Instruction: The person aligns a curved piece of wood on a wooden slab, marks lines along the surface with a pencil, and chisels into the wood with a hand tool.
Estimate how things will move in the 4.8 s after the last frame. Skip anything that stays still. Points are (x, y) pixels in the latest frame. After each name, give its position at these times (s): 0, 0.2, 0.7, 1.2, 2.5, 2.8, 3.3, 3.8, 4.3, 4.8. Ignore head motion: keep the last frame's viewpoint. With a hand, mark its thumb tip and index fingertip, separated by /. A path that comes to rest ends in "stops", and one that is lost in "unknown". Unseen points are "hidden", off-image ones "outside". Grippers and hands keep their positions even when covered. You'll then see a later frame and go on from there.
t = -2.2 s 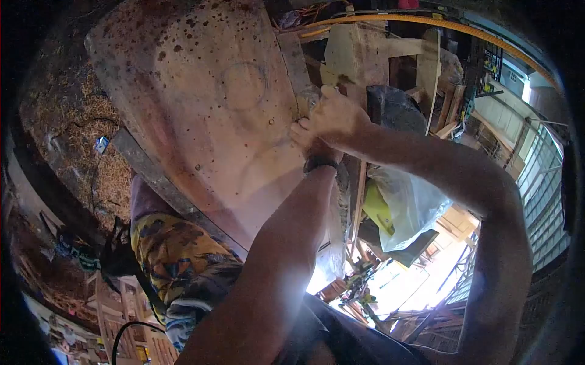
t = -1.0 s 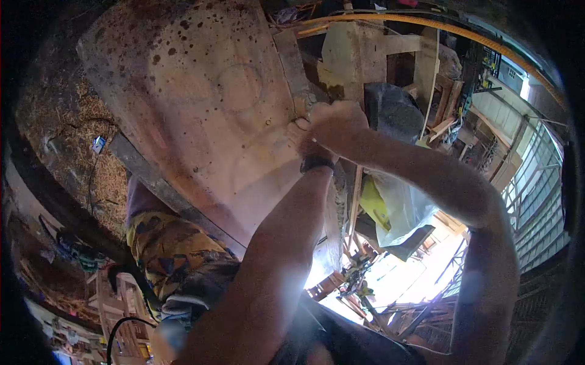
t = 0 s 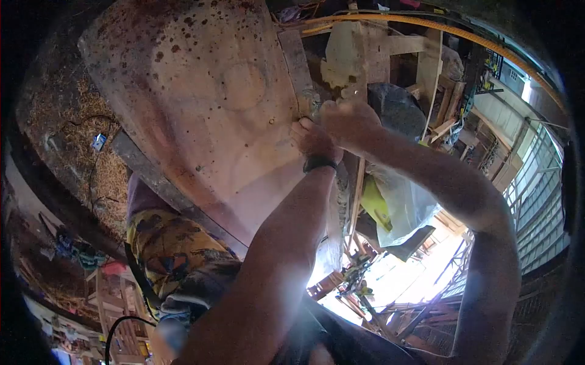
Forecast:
metal T-handle wrench: (336, 104) (334, 105) (328, 107) (335, 101) hidden (330, 124) (324, 111) (327, 113) (330, 115) (332, 117)
left hand: (333, 126)/(309, 123) (343, 133)/(318, 125) (329, 125)/(307, 120) (332, 127)/(309, 122) (332, 128)/(309, 123) (334, 128)/(307, 121) (329, 125)/(309, 122) (332, 127)/(308, 121) (337, 129)/(309, 122) (330, 130)/(304, 122)
right hand: (332, 127)/(337, 123) (312, 133)/(331, 125) (324, 122)/(331, 118) (326, 125)/(331, 120) (323, 130)/(331, 130) (314, 121)/(318, 124) (334, 119)/(335, 117) (330, 131)/(330, 128) (326, 126)/(332, 123) (337, 125)/(342, 123)

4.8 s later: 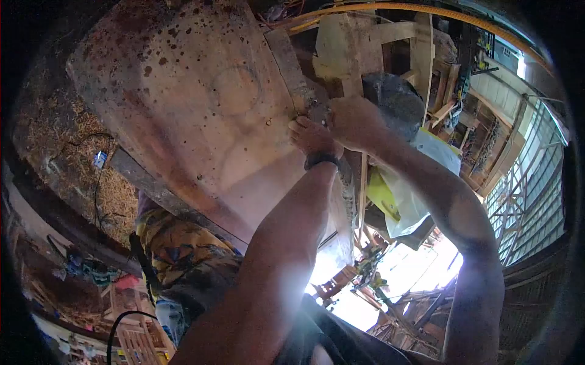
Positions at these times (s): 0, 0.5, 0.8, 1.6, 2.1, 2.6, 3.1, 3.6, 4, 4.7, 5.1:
right hand: (334, 120)/(338, 118) (336, 115)/(339, 113) (318, 120)/(322, 114) (334, 121)/(336, 115) (314, 126)/(319, 125) (334, 117)/(337, 109) (324, 121)/(328, 116) (325, 118)/(333, 114) (331, 115)/(334, 111) (332, 122)/(333, 116) (311, 109)/(311, 112)

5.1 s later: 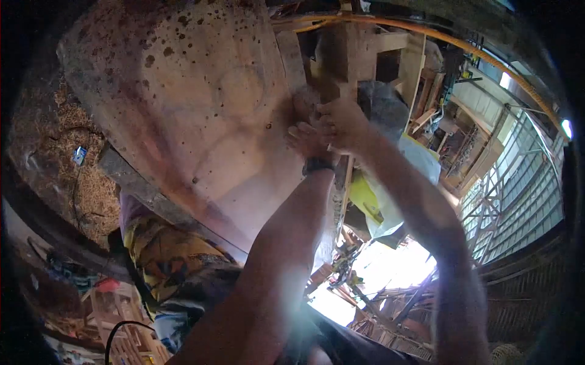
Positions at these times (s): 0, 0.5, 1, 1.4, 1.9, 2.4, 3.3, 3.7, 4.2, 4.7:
metal T-handle wrench: (325, 128) (328, 114) (319, 96) (326, 109) (324, 108) (329, 119) (321, 117) (322, 108) (323, 111) (330, 120)
left hand: (324, 129)/(301, 126) (327, 124)/(302, 114) (136, 137)/(141, 126) (75, 37)/(72, 40) (90, 30)/(87, 35) (73, 27)/(81, 48) (321, 110)/(323, 101) (322, 113)/(326, 108) (315, 113)/(324, 108) (316, 115)/(324, 112)
right hand: (313, 116)/(313, 119) (329, 97)/(329, 106) (315, 100)/(319, 105) (336, 117)/(337, 109) (333, 120)/(334, 111) (328, 96)/(322, 105) (332, 138)/(336, 122) (320, 123)/(321, 119) (332, 123)/(334, 106) (327, 116)/(342, 120)

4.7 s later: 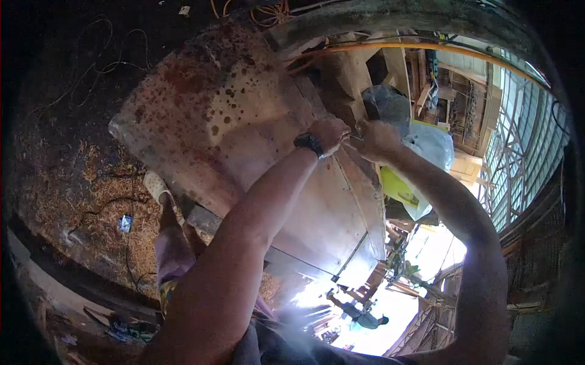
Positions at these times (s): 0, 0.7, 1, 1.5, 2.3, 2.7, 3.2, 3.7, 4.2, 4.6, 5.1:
right hand: (353, 137)/(363, 135) (361, 143)/(364, 133) (347, 144)/(351, 136) (356, 144)/(350, 119) (358, 169)/(359, 142) (359, 181)/(367, 164) (356, 139)/(353, 120) (347, 150)/(346, 145) (346, 138)/(339, 125) (346, 143)/(347, 136) (351, 138)/(347, 128)

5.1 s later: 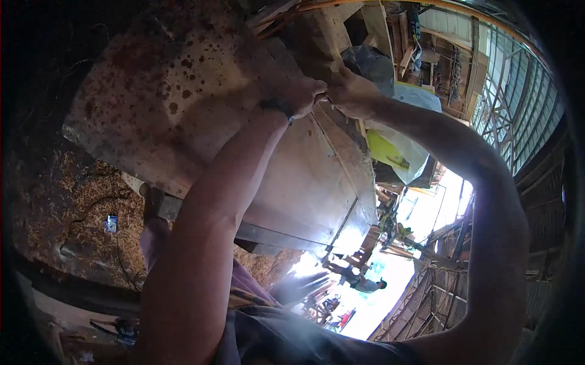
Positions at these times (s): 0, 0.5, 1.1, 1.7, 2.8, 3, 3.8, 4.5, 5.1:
metal T-handle wrench: (326, 96) (335, 97) (332, 96) (325, 92) (323, 92) (332, 95) (317, 72) (303, 53) (333, 74)
left hand: (322, 95)/(327, 91) (322, 96)/(321, 92) (323, 99)/(322, 93) (324, 95)/(324, 87) (316, 90)/(317, 80) (306, 112)/(304, 103) (316, 91)/(303, 93) (297, 75)/(291, 68) (331, 84)/(325, 86)
right hand: (332, 99)/(327, 89) (336, 102)/(327, 71) (328, 108)/(326, 103) (331, 96)/(324, 84) (325, 96)/(334, 104) (326, 85)/(331, 95) (354, 117)/(346, 115) (373, 156)/(370, 158) (369, 155)/(369, 155)

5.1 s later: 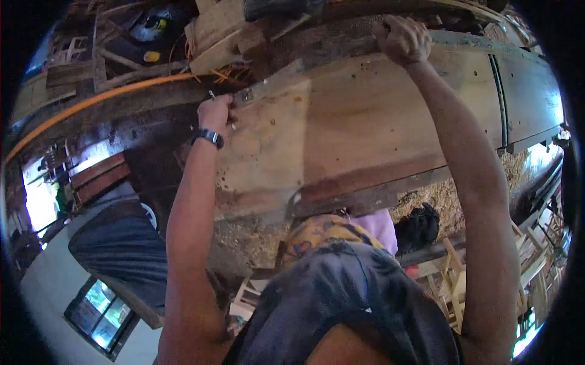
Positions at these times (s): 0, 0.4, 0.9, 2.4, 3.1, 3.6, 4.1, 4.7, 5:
metal T-handle wrench: (218, 99) (221, 108) (221, 105) (237, 110) (242, 95) (229, 106) (233, 107) (235, 102) (247, 93)
left hand: (229, 97)/(233, 100) (234, 99)/(237, 100) (236, 92)/(244, 93) (233, 97)/(231, 97) (238, 102)/(236, 95) (232, 97)/(238, 98) (233, 98)/(232, 97) (233, 95)/(233, 98) (239, 104)/(239, 96)
right hand: (379, 24)/(387, 19) (379, 26)/(387, 24) (379, 24)/(389, 20) (381, 27)/(391, 29) (383, 27)/(391, 27) (382, 27)/(392, 30) (382, 27)/(391, 30) (383, 28)/(390, 28) (383, 28)/(394, 37)

